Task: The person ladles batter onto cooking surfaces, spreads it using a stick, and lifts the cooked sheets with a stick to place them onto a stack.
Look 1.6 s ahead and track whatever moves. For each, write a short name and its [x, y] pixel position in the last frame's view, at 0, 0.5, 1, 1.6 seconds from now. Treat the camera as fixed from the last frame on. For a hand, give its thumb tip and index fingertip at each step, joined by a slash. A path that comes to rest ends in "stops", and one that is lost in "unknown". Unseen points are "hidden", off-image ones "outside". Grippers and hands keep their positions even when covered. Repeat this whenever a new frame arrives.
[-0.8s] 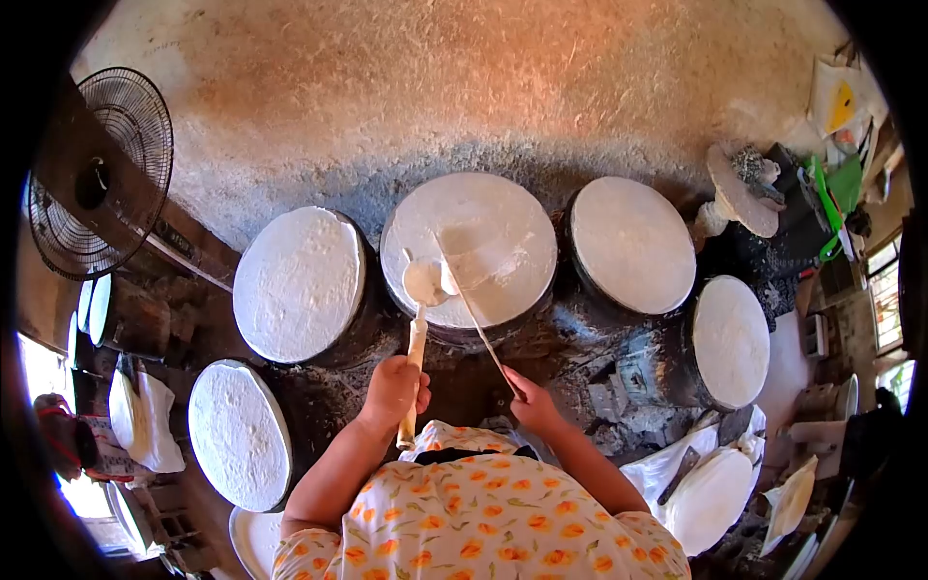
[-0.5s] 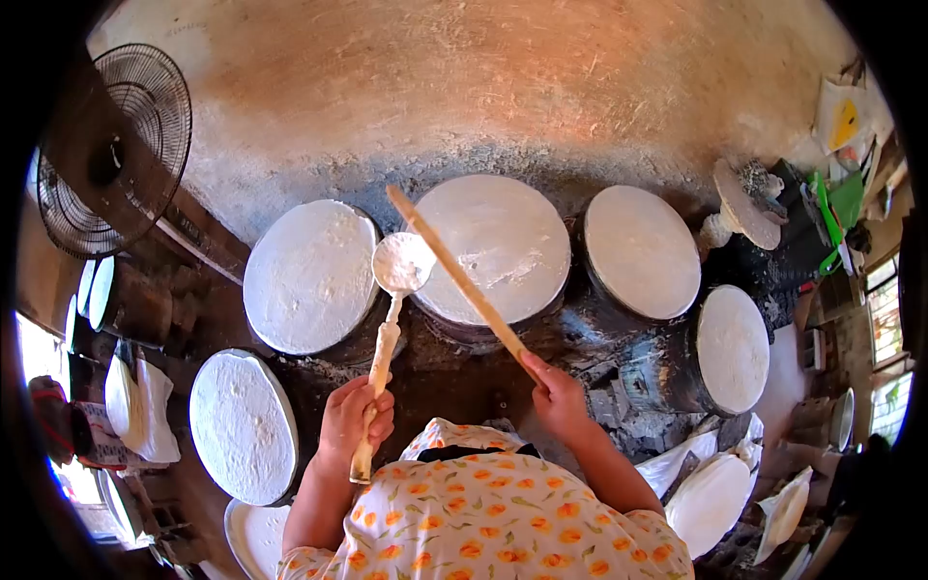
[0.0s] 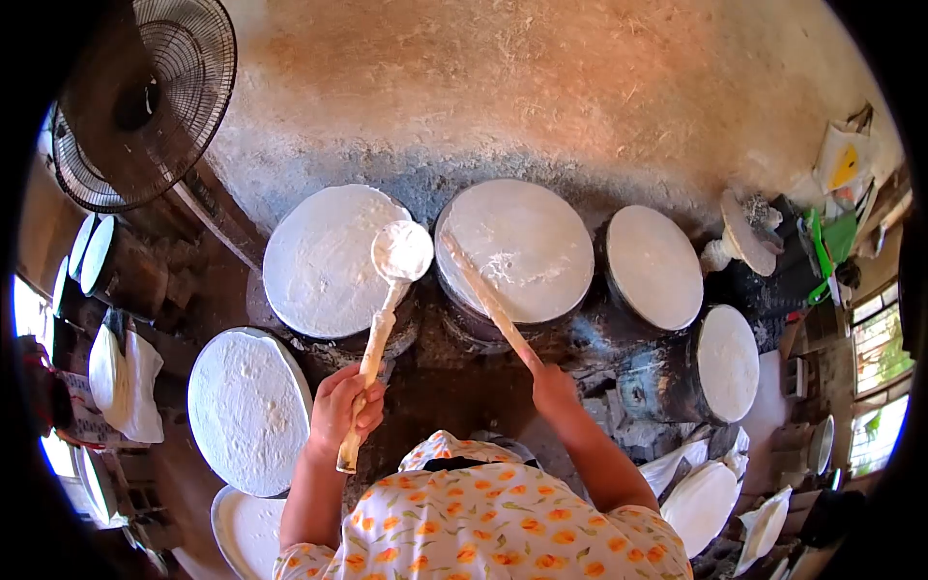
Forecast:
wooden-handled batter ladle: [378, 336] [339, 365] outside [315, 570]
long flat wooden stick: [493, 307] [515, 278] [455, 304] [266, 407]
left hand: [361, 378]/[383, 370] [332, 413]/[352, 398] outside [323, 572]/[324, 570]
right hand: [540, 378]/[528, 346] [568, 335]/[553, 308] [522, 359]/[502, 336] [336, 412]/[305, 408]

